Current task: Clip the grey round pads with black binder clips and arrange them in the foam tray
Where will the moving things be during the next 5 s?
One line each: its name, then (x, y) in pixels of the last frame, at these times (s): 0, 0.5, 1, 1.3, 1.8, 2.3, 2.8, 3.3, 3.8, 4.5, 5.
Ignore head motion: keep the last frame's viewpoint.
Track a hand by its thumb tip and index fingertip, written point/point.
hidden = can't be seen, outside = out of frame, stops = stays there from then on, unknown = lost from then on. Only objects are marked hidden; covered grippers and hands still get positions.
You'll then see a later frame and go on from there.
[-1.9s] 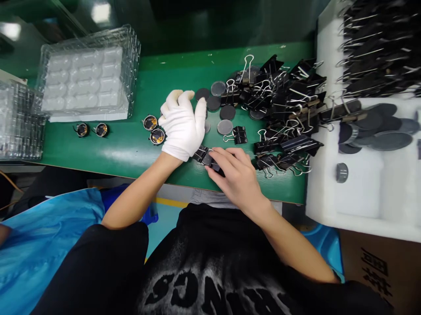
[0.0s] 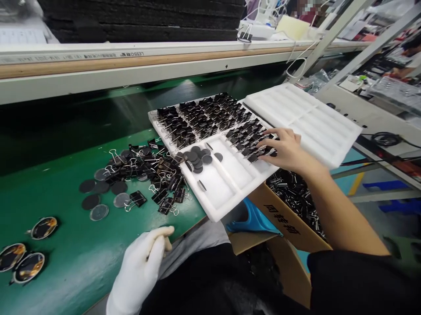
round black and amber component: (29, 268) (29, 268) (85, 253) (112, 244) (110, 249) (136, 253) (136, 246) (120, 252) (118, 253) (177, 252) (151, 245)
grey round pad: hidden hidden (157, 231) (114, 243) (111, 247) (138, 251) (138, 244) (123, 250) (120, 250) (179, 250) (152, 243)
black binder clip: (137, 199) (137, 199) (137, 199) (137, 199) (137, 199) (119, 233) (108, 259) (113, 256) (116, 253) (176, 250) (149, 235)
left hand: (161, 236)/(171, 233) (107, 267)/(114, 256) (94, 256)/(76, 258) (118, 254)/(105, 231) (102, 239)/(103, 230) (114, 228)/(102, 252) (93, 209)/(88, 213) (82, 214)/(76, 213) (91, 212)/(79, 211) (168, 211)/(168, 217) (76, 250)/(110, 227)

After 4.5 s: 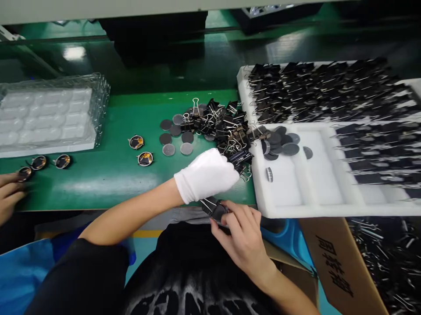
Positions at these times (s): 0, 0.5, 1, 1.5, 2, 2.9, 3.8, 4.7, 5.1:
round black and amber component: (220, 213) (201, 193) (187, 189) (187, 177) (181, 174) (211, 170) (408, 187) hidden hidden
grey round pad: (220, 212) (200, 192) (189, 188) (188, 177) (183, 175) (207, 174) (400, 187) hidden hidden
black binder clip: (217, 210) (200, 185) hidden hidden hidden (218, 178) (420, 189) hidden hidden
black binder clip: hidden (174, 175) (176, 176) (175, 176) (176, 177) (201, 172) (379, 188) hidden hidden
pile of black binder clips: (225, 131) (225, 131) (225, 131) (225, 131) (225, 131) (225, 131) (225, 131) (225, 131) (217, 128)
left hand: (225, 176)/(221, 180) (153, 164)/(173, 162) (166, 137)/(156, 131) (163, 142)/(155, 134) (164, 141)/(158, 135) (195, 163)/(199, 165) (204, 169)/(224, 157) (167, 115)/(166, 100) (219, 99)/(215, 111)
right hand: (218, 217)/(223, 227) (190, 200)/(206, 201) (205, 190)/(187, 184) (191, 183)/(189, 172) (187, 180)/(183, 169) (210, 181)/(209, 181) (407, 189)/(392, 187) (232, 141)/(239, 111) (202, 137)/(214, 112)

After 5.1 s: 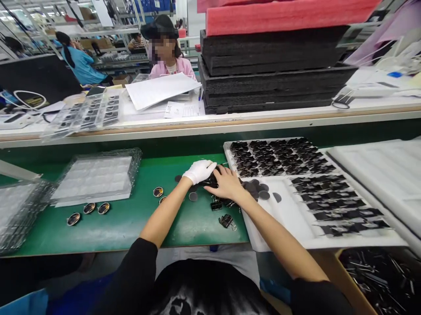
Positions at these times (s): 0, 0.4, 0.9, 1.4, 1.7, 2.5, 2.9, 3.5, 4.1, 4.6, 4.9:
round black and amber component: (158, 192) (158, 192) (160, 192) (172, 176) (175, 172) (177, 175) (175, 175) stops
grey round pad: hidden hidden (215, 170) (177, 175) (177, 168) (177, 175) (175, 174) stops
black binder clip: hidden hidden hidden hidden hidden hidden (189, 177) (185, 173) (176, 170) (179, 172) (181, 173)
pile of black binder clips: (216, 182) (214, 195) (216, 199) stops
left hand: (215, 164)/(213, 169) (208, 188)/(211, 186) (162, 197)/(164, 187) (175, 178)/(173, 168) (175, 176)/(175, 168) (180, 178)/(178, 169) (177, 179)/(178, 168) (178, 178)/(175, 172) (172, 175)/(168, 171) (173, 176)/(168, 171) (175, 177)/(170, 171)
right hand: (206, 188)/(213, 170) (207, 206)/(210, 189) (220, 172)/(218, 169) (178, 183)/(177, 177) (179, 170)/(176, 167) (187, 170)/(186, 168) (194, 178)/(194, 180) (188, 172)/(188, 172) (175, 164)/(179, 167) (171, 154)/(172, 156) (176, 154)/(177, 154)

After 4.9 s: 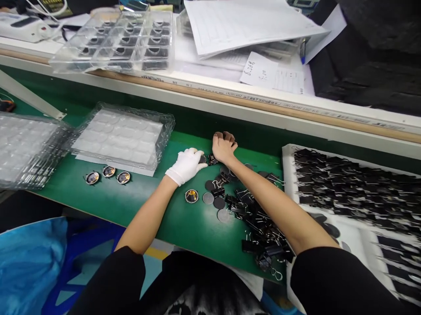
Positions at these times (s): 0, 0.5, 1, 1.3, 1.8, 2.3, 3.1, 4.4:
black binder clip: (212, 160) (213, 159) (208, 155) (200, 162) (199, 161) (198, 161) (200, 162) (204, 165)
black binder clip: hidden hidden (226, 173) (239, 160) (215, 157) stops
left hand: (206, 164)/(202, 154) (215, 166)/(207, 156) (211, 170)/(211, 151) (207, 171)/(195, 158) (205, 167)/(199, 158) (205, 167)/(198, 158) (205, 169)/(198, 161) (206, 154)/(206, 164)
right hand: (217, 135)/(214, 134) (217, 136)/(214, 136) (223, 180)/(219, 177) (234, 159)/(226, 161) (220, 151)/(215, 149) (209, 145)/(213, 149) (220, 137)/(219, 137) (219, 158)/(218, 152)

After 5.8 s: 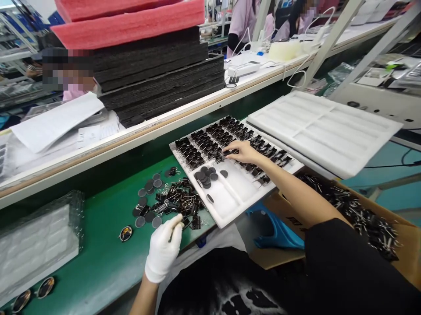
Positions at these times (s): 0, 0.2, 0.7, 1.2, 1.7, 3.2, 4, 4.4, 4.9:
round black and amber component: (126, 234) (126, 234) (126, 234) (126, 234) (133, 233) (129, 212) (113, 212) (125, 204) (128, 202)
grey round pad: (224, 173) (224, 173) (224, 173) (227, 176) (156, 214) (130, 210) (115, 210) (126, 203) (128, 201)
black binder clip: hidden hidden hidden hidden hidden (177, 207) (134, 196) (138, 196) (138, 195)
left hand: (177, 226)/(181, 216) (171, 233)/(175, 224) (171, 233)/(176, 224) (135, 239)/(121, 227) (144, 234)/(136, 225) (128, 206)/(133, 207) (86, 230)/(77, 222) (133, 204)/(128, 199) (135, 203)/(131, 195)

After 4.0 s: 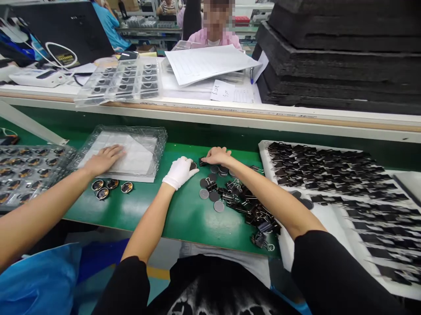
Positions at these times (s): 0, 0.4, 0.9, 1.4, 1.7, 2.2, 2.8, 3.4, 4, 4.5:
round black and amber component: (192, 165) (195, 163) (197, 163) (197, 164) (197, 162) (198, 164) (195, 160) (200, 163) (202, 161) (205, 157)
grey round pad: (192, 164) (195, 162) (197, 162) (197, 163) (197, 161) (198, 164) (195, 159) (200, 162) (202, 161) (205, 157)
black binder clip: (203, 162) (203, 163) (203, 163) (203, 163) (203, 162) (201, 160) (189, 161) (194, 164) (198, 163) (201, 159)
black binder clip: (212, 186) (212, 186) (212, 186) (212, 186) (212, 186) (212, 181) (207, 161) (208, 162) (208, 162) (209, 155)
left hand: (167, 165)/(162, 154) (198, 167)/(194, 160) (200, 167)/(198, 158) (200, 168)/(199, 161) (200, 167)/(199, 154) (202, 169)/(201, 157) (194, 165)/(189, 156) (199, 169)/(196, 161) (204, 167)/(201, 159) (202, 159)/(197, 153)
right hand: (200, 156)/(207, 157) (201, 143)/(204, 142) (205, 144)/(206, 145) (206, 145)/(208, 145) (204, 143)/(206, 143) (211, 180)/(214, 182) (207, 155)/(212, 156) (210, 145)/(211, 141) (212, 145)/(211, 143) (211, 139)/(211, 141)

